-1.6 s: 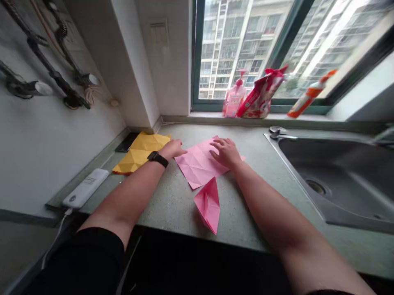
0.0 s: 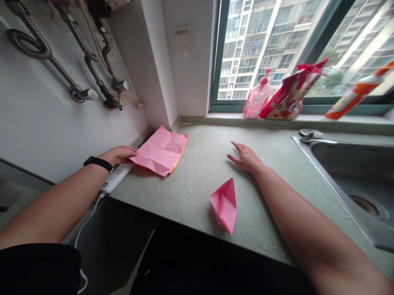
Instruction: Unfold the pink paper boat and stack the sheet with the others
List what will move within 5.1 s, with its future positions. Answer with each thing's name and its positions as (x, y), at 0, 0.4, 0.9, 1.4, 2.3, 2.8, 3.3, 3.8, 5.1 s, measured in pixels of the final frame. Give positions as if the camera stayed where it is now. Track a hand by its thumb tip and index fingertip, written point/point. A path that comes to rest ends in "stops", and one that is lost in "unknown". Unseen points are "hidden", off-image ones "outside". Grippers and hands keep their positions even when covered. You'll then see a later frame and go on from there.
pink origami boat paper: (225, 206) (225, 206) (225, 206) (225, 206) (215, 164) (222, 160) (221, 161) (219, 160) (216, 162)
right hand: (228, 155)/(230, 142) (228, 155)/(230, 142) (228, 155)/(229, 143) (229, 154)/(229, 145) (220, 148)/(220, 151) stops

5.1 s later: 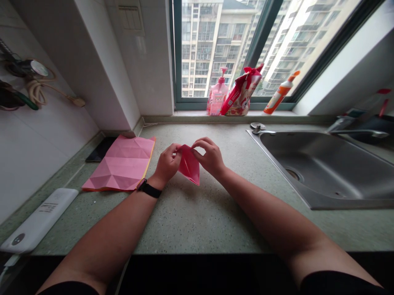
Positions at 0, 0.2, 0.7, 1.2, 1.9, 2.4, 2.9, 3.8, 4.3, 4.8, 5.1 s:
pink origami boat paper: (190, 164) (190, 164) (189, 166) (190, 168) (190, 161) (184, 149) (191, 152) (193, 137) (187, 133) (185, 141) (194, 140)
left hand: (181, 150)/(183, 152) (181, 150)/(182, 152) (183, 151)/(184, 154) (185, 153)/(186, 155) (185, 152)/(184, 151) (181, 146)/(178, 151) (181, 148)/(176, 146) (186, 151)/(184, 150) (184, 150)/(184, 146) (186, 159)/(185, 150) (183, 152)/(180, 149)
right hand: (192, 149)/(191, 151) (192, 151)/(190, 152) (189, 153)/(190, 155) (188, 154)/(189, 156) (202, 139)/(204, 140) (193, 143)/(195, 136) (196, 150)/(193, 147) (204, 140)/(206, 135) (198, 142)/(199, 137) (201, 139)/(204, 136) (211, 137)/(214, 133)

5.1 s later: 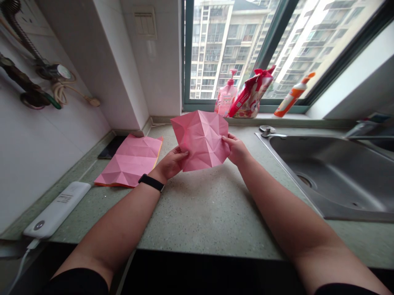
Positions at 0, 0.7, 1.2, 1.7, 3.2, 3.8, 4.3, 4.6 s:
pink origami boat paper: (202, 141) (211, 141) (214, 162) (214, 162) (211, 165) stops
left hand: (191, 153)/(188, 149) (183, 150)/(188, 147) (187, 167)/(198, 166) (190, 162)/(191, 167) (198, 193)/(198, 165) stops
right hand: (219, 138)/(221, 134) (236, 134)/(239, 132) (240, 133)/(236, 131) (202, 163)/(199, 155) (219, 148)/(223, 143) (199, 160)/(197, 153) (229, 143)/(236, 137) (219, 149)/(221, 145)

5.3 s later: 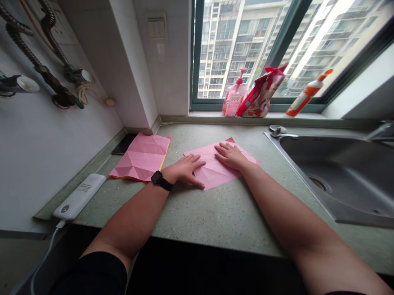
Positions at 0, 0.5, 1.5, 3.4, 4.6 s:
pink origami boat paper: (217, 163) (217, 163) (217, 164) (141, 155) (148, 155)
left hand: (203, 190)/(205, 163) (195, 154)/(189, 147) (190, 160)/(190, 153) (108, 158)/(107, 154) (161, 161)/(156, 151)

